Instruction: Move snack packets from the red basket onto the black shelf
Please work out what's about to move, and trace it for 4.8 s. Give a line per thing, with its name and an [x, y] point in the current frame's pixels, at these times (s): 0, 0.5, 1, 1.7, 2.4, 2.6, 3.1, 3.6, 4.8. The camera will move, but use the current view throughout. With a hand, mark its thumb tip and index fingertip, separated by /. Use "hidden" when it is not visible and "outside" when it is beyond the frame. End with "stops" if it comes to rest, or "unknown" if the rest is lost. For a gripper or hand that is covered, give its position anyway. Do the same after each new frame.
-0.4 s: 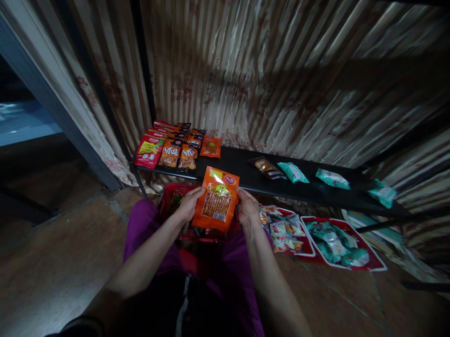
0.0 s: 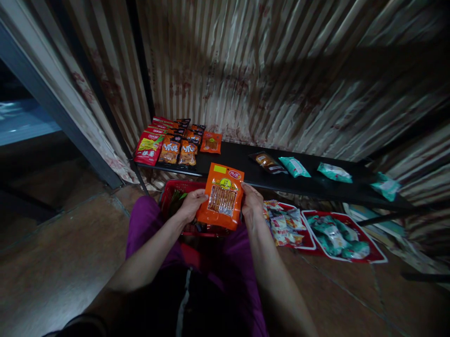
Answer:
orange snack packet with clear window: [222, 197] [216, 188] [216, 189] [218, 191] [219, 189] [218, 191] [221, 197] [217, 190] [219, 143]
left hand: [212, 197]/[213, 194] [206, 189]/[205, 187] [206, 191]/[206, 186] [211, 199]/[211, 190] [221, 205]/[223, 198] [220, 208]/[222, 201] [214, 207]/[218, 202] [208, 194]/[205, 196] [209, 153]/[210, 147]
right hand: [240, 183]/[243, 184] [232, 199]/[233, 198] [228, 208]/[230, 202] [231, 208]/[232, 189] [212, 202]/[221, 190] [216, 202]/[222, 189] [230, 199]/[226, 198] [226, 196]/[223, 193] [224, 153]/[224, 151]

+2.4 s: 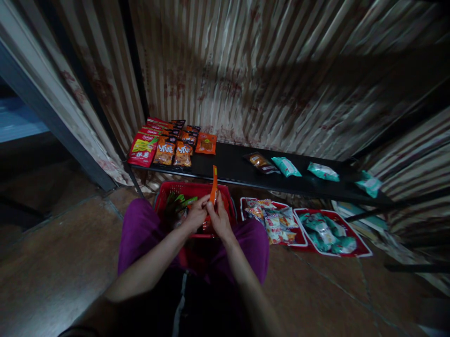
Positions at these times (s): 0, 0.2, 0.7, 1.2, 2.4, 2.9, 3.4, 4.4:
orange snack packet with clear window: [214, 190] [214, 192] [217, 197] [212, 190] [214, 144] [210, 140] stops
left hand: [217, 206]/[218, 198] [215, 208]/[217, 202] [209, 208]/[213, 202] [203, 195]/[200, 197] [204, 154]/[205, 148] [203, 147]/[205, 145] [201, 150]/[204, 146] [208, 150]/[209, 146]
right hand: [207, 203]/[216, 190] [211, 202]/[217, 190] [225, 199]/[221, 198] [221, 196]/[218, 193] [219, 154]/[219, 152] [215, 146]/[214, 146] [215, 148]/[214, 147] [213, 150]/[215, 146]

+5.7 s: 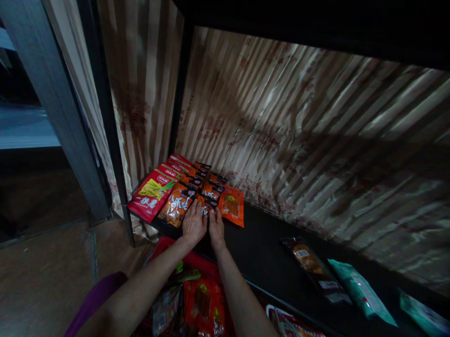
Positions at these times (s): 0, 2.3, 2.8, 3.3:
right hand: [213, 211]/[216, 207] [227, 186]/[223, 186] unknown

